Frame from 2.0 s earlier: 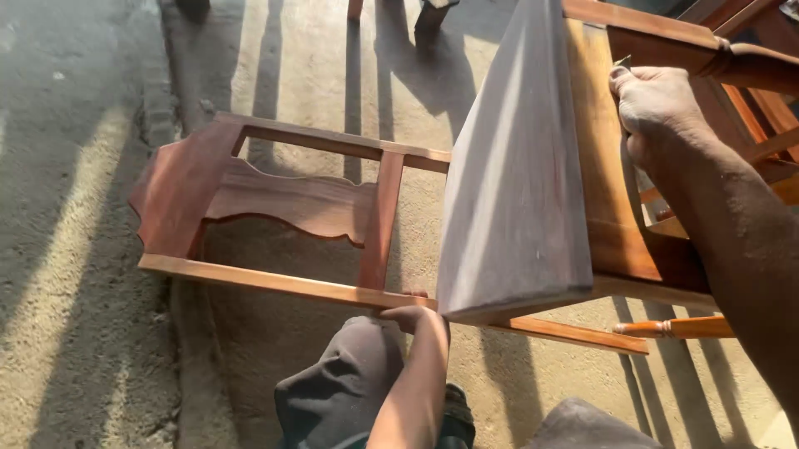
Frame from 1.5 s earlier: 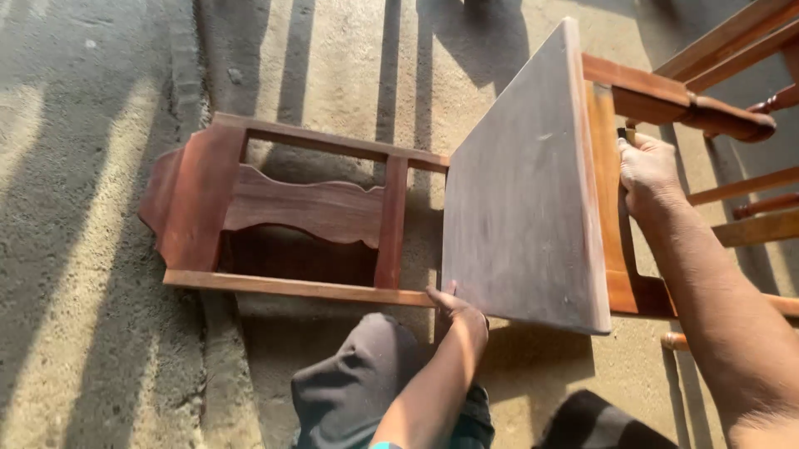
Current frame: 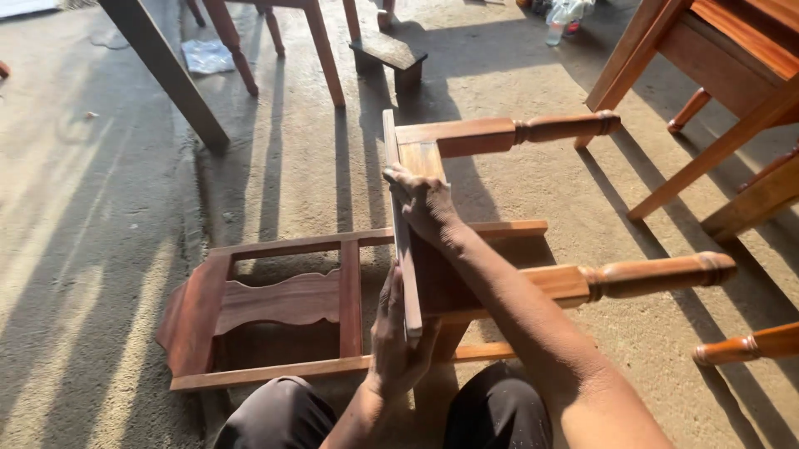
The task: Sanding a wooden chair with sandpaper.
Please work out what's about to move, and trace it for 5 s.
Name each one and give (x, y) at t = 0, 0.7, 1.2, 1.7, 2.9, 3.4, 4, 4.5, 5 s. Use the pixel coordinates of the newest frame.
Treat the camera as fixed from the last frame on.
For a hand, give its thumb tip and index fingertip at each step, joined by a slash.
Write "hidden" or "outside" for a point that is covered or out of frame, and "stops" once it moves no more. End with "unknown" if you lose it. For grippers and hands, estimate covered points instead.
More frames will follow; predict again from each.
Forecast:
wooden chair with carved back and sanded seat: (402, 249) (335, 227) (328, 214) (347, 221) hidden (332, 219) (332, 213) (323, 218) (337, 219)
folded piece of sandpaper: (397, 185) (372, 212) (352, 165) (326, 129) (344, 98) (357, 135) (349, 151) (364, 239) (385, 277)
left hand: (438, 310)/(395, 266) (420, 316)/(359, 240) (418, 308)/(362, 233) (431, 327)/(385, 246) unknown
right hand: (401, 189)/(388, 176) (392, 230)/(368, 204) (365, 173)/(351, 161) (326, 126)/(324, 126) (366, 116)/(358, 112) (370, 142)/(358, 131) (357, 154)/(344, 144) (369, 234)/(361, 214) (376, 279)/(365, 261)

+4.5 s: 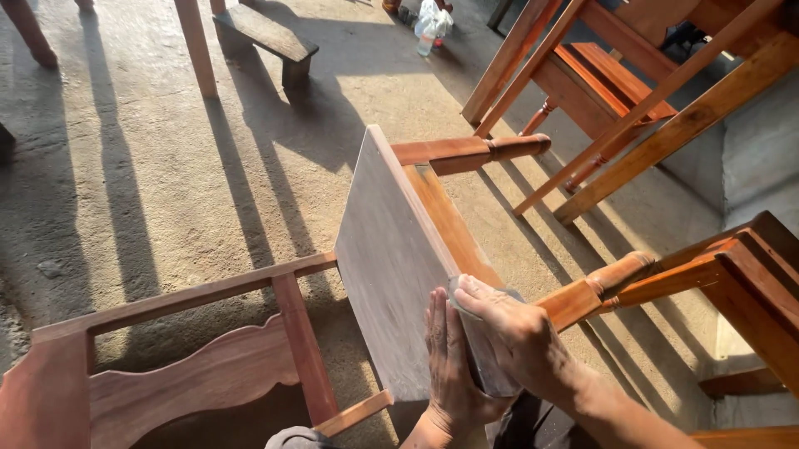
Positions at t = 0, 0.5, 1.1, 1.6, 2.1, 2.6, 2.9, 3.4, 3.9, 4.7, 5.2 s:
wooden chair with carved back and sanded seat: (390, 274) (414, 275) (447, 295) (470, 283) (466, 289) (453, 283) (434, 275) (445, 291) (427, 338) (456, 268) (469, 263)
folded piece of sandpaper: (464, 297) (520, 340) (507, 297) (495, 275) (482, 263) (476, 248) (493, 279) (479, 241) (444, 293) (488, 303) (472, 275)
left hand: (523, 371)/(446, 300) (516, 368)/(450, 309) (530, 368)/(487, 317) (529, 369)/(494, 318) (527, 372)/(472, 314) (528, 372)/(470, 315) (518, 367)/(472, 314) (543, 391)/(474, 317) (425, 320)/(406, 256) (489, 301)/(460, 255) (487, 280)/(453, 241)
right hand: (466, 289)/(454, 268) (506, 343)/(486, 324) (492, 342)/(474, 334) (480, 317)/(460, 310) (462, 307)/(445, 287) (452, 289)/(434, 277) (480, 326)/(466, 319) (460, 277)/(438, 267) (484, 257)/(448, 249) (503, 274)/(500, 271) (507, 276)/(501, 270)

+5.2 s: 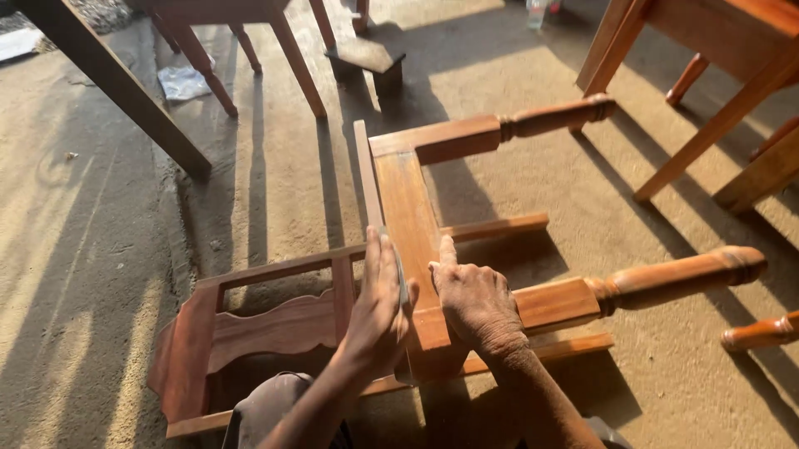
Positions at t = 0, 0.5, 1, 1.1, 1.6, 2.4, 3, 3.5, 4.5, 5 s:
wooden chair with carved back and sanded seat: (381, 256) (384, 252) (383, 255) (382, 257) (378, 259) (380, 247) (386, 247) (387, 264) (338, 282) (340, 271)
folded piece of sandpaper: (398, 268) (398, 298) (398, 297) (394, 264) (394, 272) (377, 148) (382, 175) (386, 222) (401, 220) (404, 179)
left hand: (410, 274)/(384, 234) (411, 295)/(377, 246) (411, 292)/(379, 244) (406, 263)/(373, 221) (404, 278)/(373, 234) (385, 164)/(380, 163) (378, 181)/(378, 175) (396, 216)/(381, 178) (357, 269)/(359, 239) (371, 267)/(353, 227)
right hand: (436, 272)/(452, 267) (436, 270)/(453, 266) (438, 269)/(455, 283) (438, 269)/(453, 283) (438, 272)/(453, 270) (436, 274)/(453, 247) (434, 274)/(451, 242) (442, 268)/(455, 256) (382, 233)/(377, 207) (395, 192)/(387, 181)

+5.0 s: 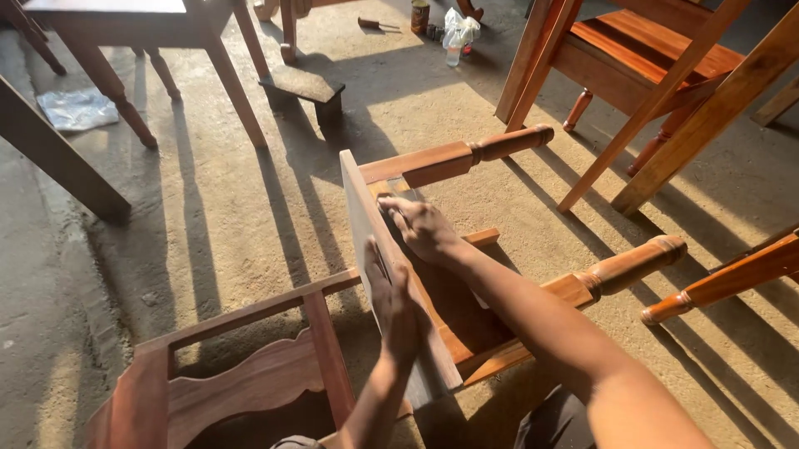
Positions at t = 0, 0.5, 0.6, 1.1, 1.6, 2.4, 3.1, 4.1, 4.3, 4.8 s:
wooden chair with carved back and sanded seat: (387, 284) (398, 251) (400, 259) (405, 251) (411, 254) (404, 248) (396, 254) (412, 260) stops
folded piece of sandpaper: (399, 200) (361, 160) (365, 150) (380, 183) (363, 168) (356, 168) (399, 219) (391, 219) (420, 247) (430, 271)
left hand: (404, 278)/(379, 245) (463, 360)/(407, 326) (462, 333)/(404, 303) (450, 317)/(407, 284) (454, 327)/(415, 293) (451, 328)/(410, 293) (439, 329)/(401, 298) (467, 337)/(425, 304) stops
right hand: (394, 212)/(382, 203) (371, 170)/(364, 158) (385, 164)/(377, 163) (385, 194)/(376, 182) (369, 192)/(363, 189) (360, 190)/(353, 179) (400, 222)/(387, 212) (394, 243)/(382, 233) (414, 264)/(401, 241) (422, 290)/(408, 264)

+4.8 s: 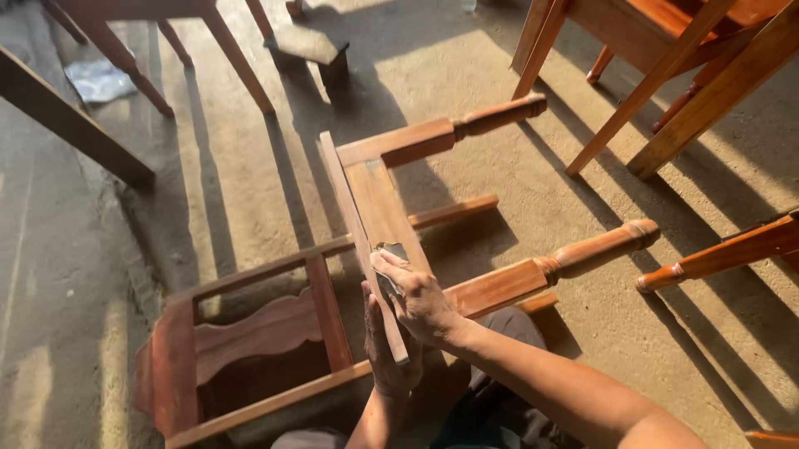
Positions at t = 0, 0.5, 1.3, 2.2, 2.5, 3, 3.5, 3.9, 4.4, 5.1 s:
wooden chair with carved back and sanded seat: (360, 249) (353, 247) (362, 269) (361, 259) (363, 258) (364, 270) (364, 257) (371, 265) (362, 263) (360, 258)
folded piece of sandpaper: (390, 257) (385, 253) (531, 403) (403, 315) (407, 299) (412, 340) (417, 330) (411, 307) (455, 345) (470, 296)
left hand: (412, 329)/(371, 299) (407, 329)/(365, 297) (388, 262)/(337, 237) (368, 240)/(331, 206) (372, 239)/(346, 202) (369, 241)/(337, 203) (372, 243)/(332, 212) (371, 240)/(342, 209) (366, 233)/(330, 217) (422, 349)/(375, 315)
right hand: (380, 275)/(367, 250) (369, 275)/(363, 248) (547, 443)/(529, 394) (405, 347)/(392, 317) (406, 346)/(394, 318) (409, 349)/(399, 323) (417, 352)/(403, 322) (410, 344)/(399, 318) (487, 411)/(465, 365) (494, 330)/(459, 321)

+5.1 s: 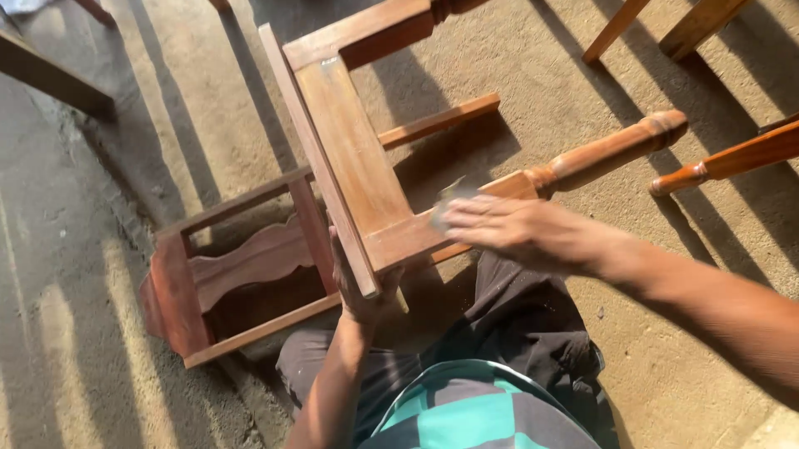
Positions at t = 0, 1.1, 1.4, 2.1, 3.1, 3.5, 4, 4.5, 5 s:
wooden chair with carved back and sanded seat: (325, 172) (329, 168) (334, 169) (326, 164) (319, 174) (322, 172) (312, 178) (308, 217) (286, 199)
folded piece of sandpaper: (452, 210) (479, 190) (388, 213) (417, 212) (436, 205) (378, 212) (376, 204) (397, 200) (380, 193)
left hand: (402, 268)/(347, 235) (398, 267)/(350, 239) (396, 266)/(352, 236) (395, 260)/(340, 230) (392, 258)/(330, 230) (392, 264)/(333, 230) (389, 263)/(330, 234) (368, 280)/(337, 228) (362, 276)/(334, 230)
right hand: (478, 245)/(440, 238) (508, 227)/(471, 221) (418, 251)/(382, 241) (455, 237)/(420, 229) (474, 227)/(435, 226) (408, 257)/(369, 246) (391, 240)/(360, 223) (401, 226)/(378, 213) (393, 207)/(365, 192)

